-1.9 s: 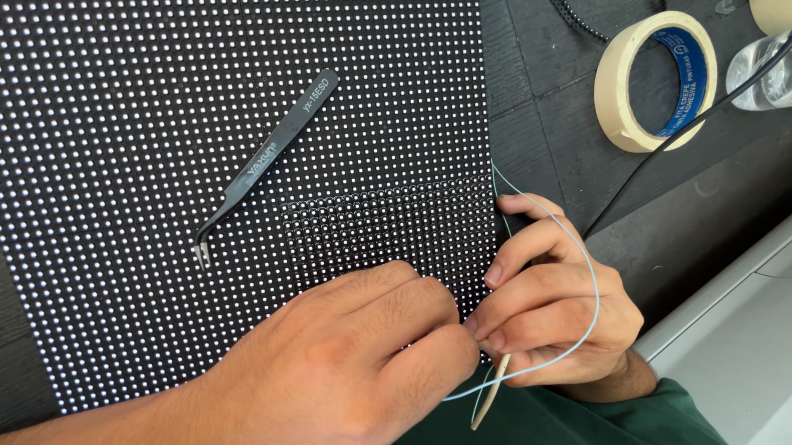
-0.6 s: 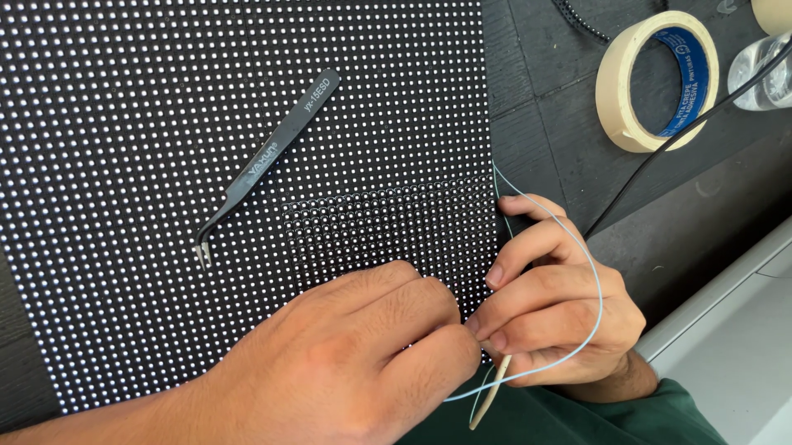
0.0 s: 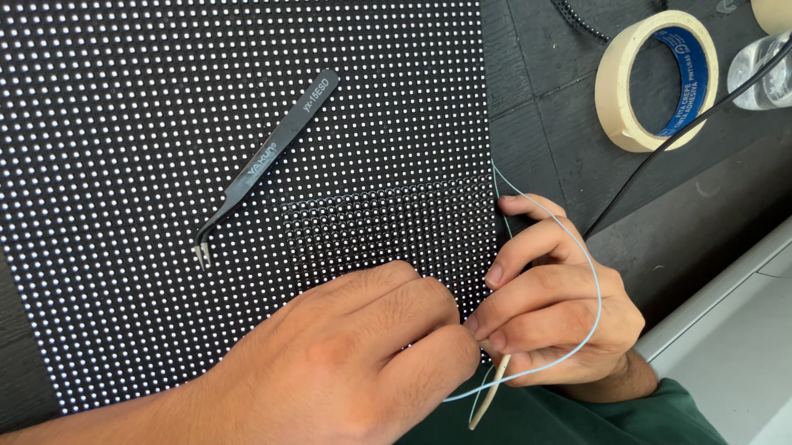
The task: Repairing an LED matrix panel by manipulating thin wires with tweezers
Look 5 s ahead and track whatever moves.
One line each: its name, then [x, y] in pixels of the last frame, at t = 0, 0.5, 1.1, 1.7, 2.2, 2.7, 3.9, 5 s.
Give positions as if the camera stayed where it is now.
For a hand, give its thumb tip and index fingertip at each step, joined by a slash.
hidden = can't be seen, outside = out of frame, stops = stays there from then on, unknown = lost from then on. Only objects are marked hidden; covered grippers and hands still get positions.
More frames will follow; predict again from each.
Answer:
light blue wire: [600, 302] [602, 302] [604, 291] [616, 292] [612, 296] stops
beige test probe with thin lead: [494, 389] [495, 390] [515, 392] [514, 380] [509, 386] [502, 384] [491, 375] [491, 375]
left hand: [450, 342]/[429, 372] [448, 344]/[428, 375] [430, 331]/[435, 352] [458, 306]/[444, 341] [460, 314]/[443, 344] [454, 327]/[429, 364] [483, 336]/[450, 355] [481, 335]/[456, 352]
right hand: [502, 369]/[493, 344] [503, 370]/[494, 345] [514, 362]/[514, 342] [515, 349]/[516, 338] [517, 360]/[512, 341] [500, 357]/[508, 337] [497, 348]/[503, 325] [495, 348]/[502, 325]

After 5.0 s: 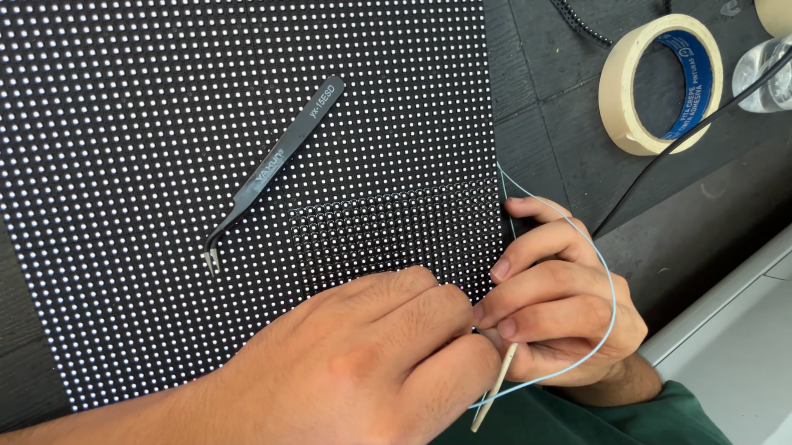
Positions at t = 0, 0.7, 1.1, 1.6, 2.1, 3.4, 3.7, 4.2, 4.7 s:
light blue wire: [615, 305] [622, 305] [635, 306] [643, 301] stops
beige test probe with thin lead: [497, 384] [500, 384] [512, 385] [524, 380] [526, 379] [522, 381] stops
left hand: [487, 345]/[462, 362] [479, 336]/[452, 367] [482, 339]/[455, 373] [490, 324]/[465, 372] [493, 326]/[467, 369] [488, 330]/[461, 374] [490, 335]/[462, 373] stops
right hand: [501, 357]/[507, 333] [502, 357]/[508, 333] [515, 357]/[514, 337] [529, 349]/[526, 336] [531, 351]/[527, 333] [529, 358]/[519, 335] stops

